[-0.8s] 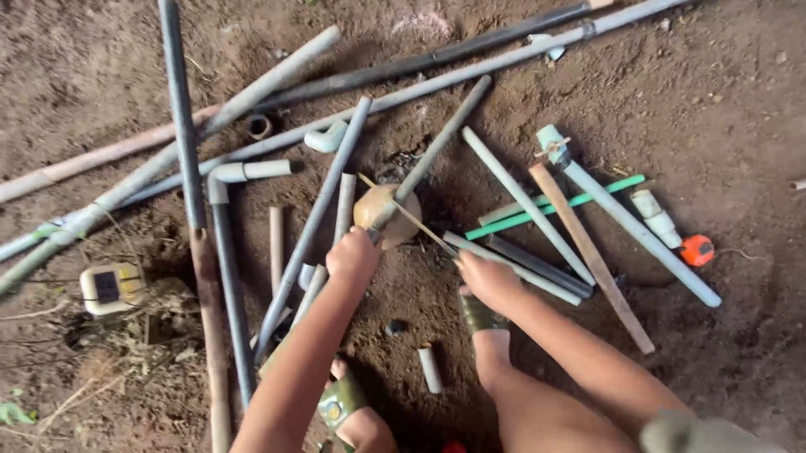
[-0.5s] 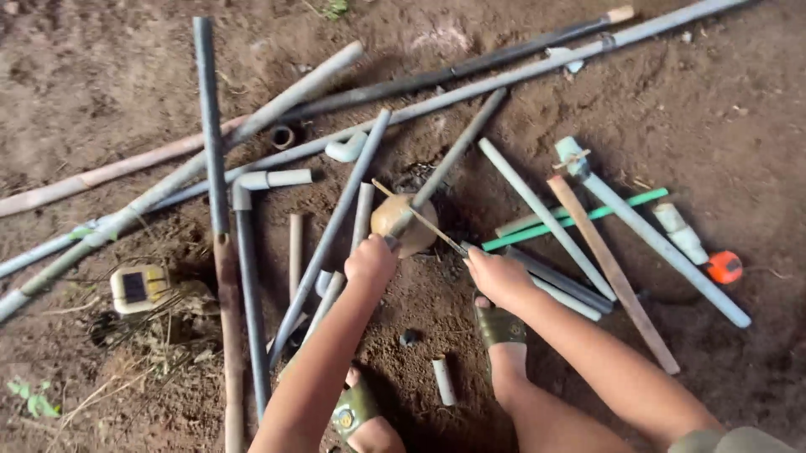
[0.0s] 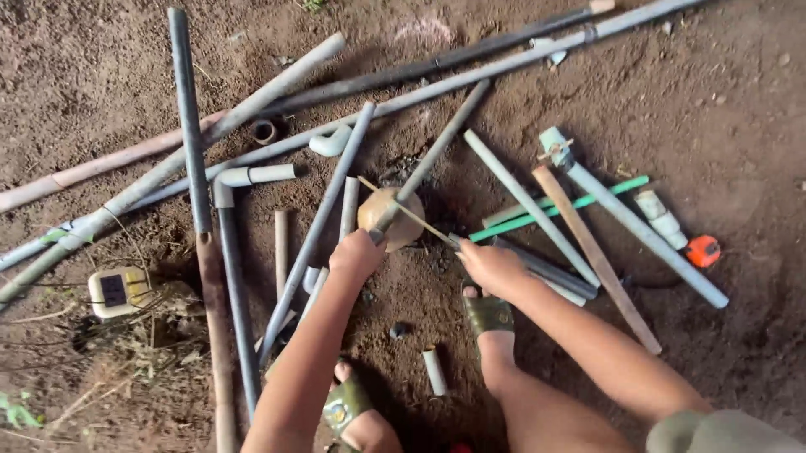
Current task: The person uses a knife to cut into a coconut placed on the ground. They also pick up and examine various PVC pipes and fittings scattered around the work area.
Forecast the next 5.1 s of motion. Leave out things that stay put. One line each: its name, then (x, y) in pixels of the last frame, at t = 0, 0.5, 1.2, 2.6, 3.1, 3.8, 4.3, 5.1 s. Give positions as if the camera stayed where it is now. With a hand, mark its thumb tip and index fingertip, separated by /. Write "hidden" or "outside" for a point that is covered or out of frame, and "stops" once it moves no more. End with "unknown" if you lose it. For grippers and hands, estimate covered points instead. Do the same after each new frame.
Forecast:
narrow-bladed knife with gray handle: (426, 226) (449, 243) (434, 233) (432, 225) (435, 228) (453, 245) (438, 230) (460, 244)
right hand: (464, 272)/(469, 264) (488, 294)/(488, 276) (472, 269)/(476, 263) (460, 259)/(464, 247) (469, 264)/(474, 255) (498, 286)/(503, 279) (473, 260)/(472, 248) (508, 287)/(512, 279)

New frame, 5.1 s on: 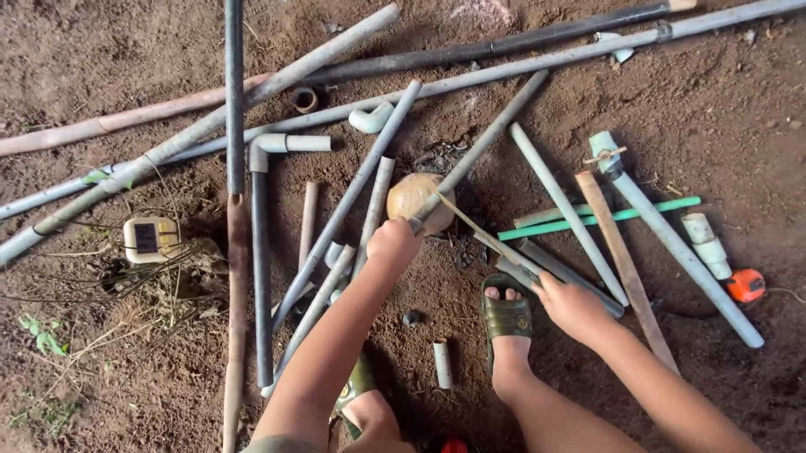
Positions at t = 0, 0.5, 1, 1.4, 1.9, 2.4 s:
narrow-bladed knife with gray handle: (490, 239) (487, 240) (485, 250) (459, 228) (455, 235) (461, 239)
left hand: (428, 234)/(405, 238) (430, 233)/(405, 237) (420, 231)/(401, 247) (425, 235)/(403, 249) (406, 242)/(382, 243) (413, 245)/(390, 246)
right hand: (532, 291)/(537, 283) (526, 289)/(532, 282) (508, 284)/(513, 278) (486, 269)/(491, 260) (480, 280)/(485, 267) (487, 283)/(493, 273)

